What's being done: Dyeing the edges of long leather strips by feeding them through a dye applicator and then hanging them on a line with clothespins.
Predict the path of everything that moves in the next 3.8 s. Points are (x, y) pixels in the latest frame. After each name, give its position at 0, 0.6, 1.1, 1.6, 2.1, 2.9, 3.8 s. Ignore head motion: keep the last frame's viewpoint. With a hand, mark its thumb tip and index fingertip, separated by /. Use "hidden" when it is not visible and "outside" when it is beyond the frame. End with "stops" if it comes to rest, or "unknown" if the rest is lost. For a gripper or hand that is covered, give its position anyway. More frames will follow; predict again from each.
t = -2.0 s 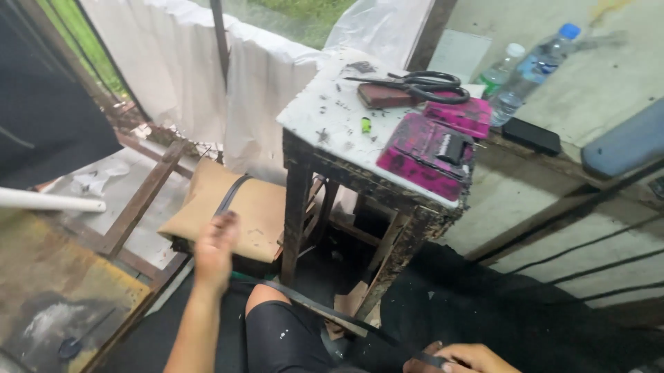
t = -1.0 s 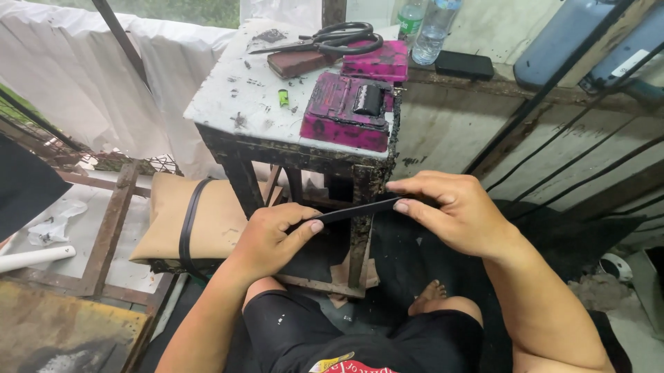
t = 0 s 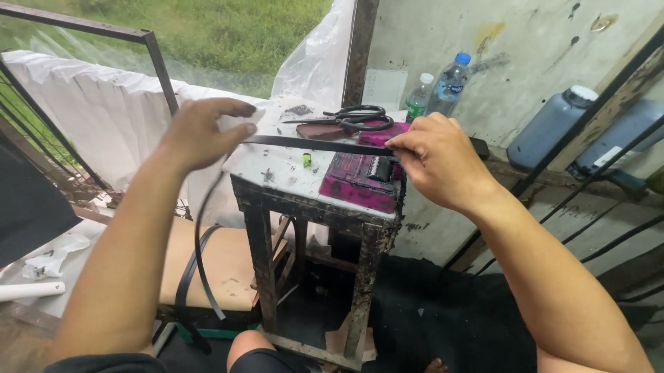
long black leather strip: (272, 141) (349, 144) (340, 144) (344, 151) (360, 157) (383, 163) (407, 172)
left hand: (248, 130)/(251, 113) (337, 141)/(338, 133) (324, 135)/(326, 126) (329, 144)/(330, 137) (345, 155)/(349, 148) (373, 162)/(374, 155) (368, 168)/(367, 162)
right hand: (399, 151)/(393, 151) (392, 151)/(384, 150) (378, 157)/(374, 154) (384, 163)/(378, 160) (401, 168)/(397, 165) (437, 172)/(436, 174) (519, 203)/(515, 202)

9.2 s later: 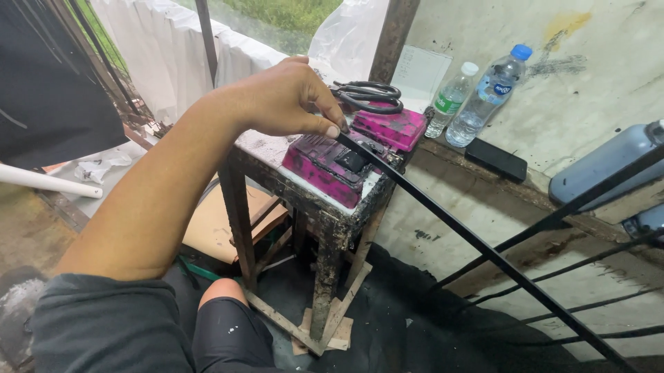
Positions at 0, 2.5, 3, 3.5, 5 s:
long black leather strip: (482, 249) (448, 303) outside outside outside
left hand: (338, 137)/(339, 135) (369, 143)/(373, 142) (345, 176)/(337, 177) outside unknown

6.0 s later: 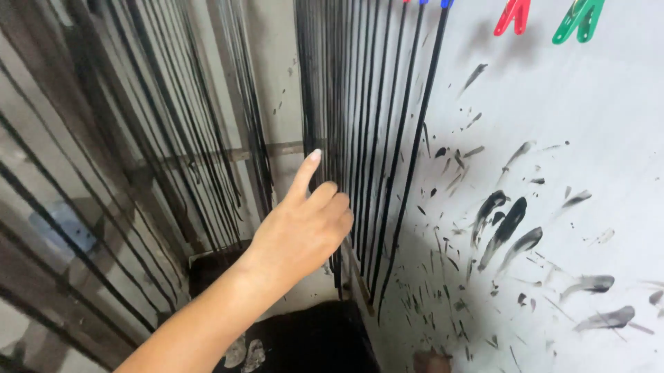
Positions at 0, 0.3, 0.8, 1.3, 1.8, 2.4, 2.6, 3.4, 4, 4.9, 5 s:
long black leather strip: (349, 276) (355, 253) (344, 255) (392, 217) (429, 206) (431, 184) (437, 181) (447, 173) (447, 172) (449, 166) (449, 162)
red plastic clothespin: (514, 15) (514, 15) (514, 15) (514, 15) (516, 2) outside outside outside outside outside outside
left hand: (325, 208)/(328, 227) (356, 182)/(347, 196) (376, 145)/(364, 158) (418, 85)/(433, 71) (509, 39)/outside outside outside outside outside outside outside

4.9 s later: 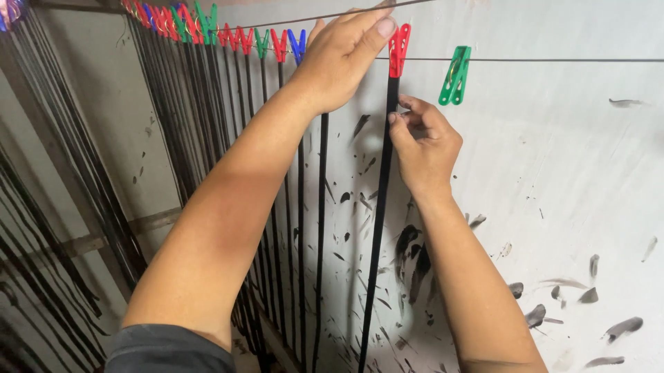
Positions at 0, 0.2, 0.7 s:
long black leather strip: (378, 228) (376, 224) (361, 216)
left hand: (384, 22)/(397, 5) (348, 39)/(357, 15) (263, 204)/(269, 190)
right hand: (396, 117)/(402, 99) (390, 113)/(395, 96) (372, 113)/(376, 96)

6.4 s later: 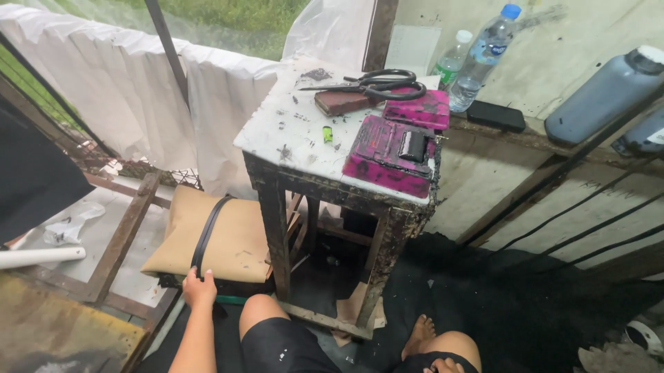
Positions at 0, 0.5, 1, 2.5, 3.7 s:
long black leather strip: (188, 288) (213, 215) (200, 229) (362, 289) (420, 258)
left hand: (207, 269)/(194, 267) (197, 255)/(187, 255) (192, 255)/(184, 258) (255, 275)/(252, 263) (220, 268)/(212, 258)

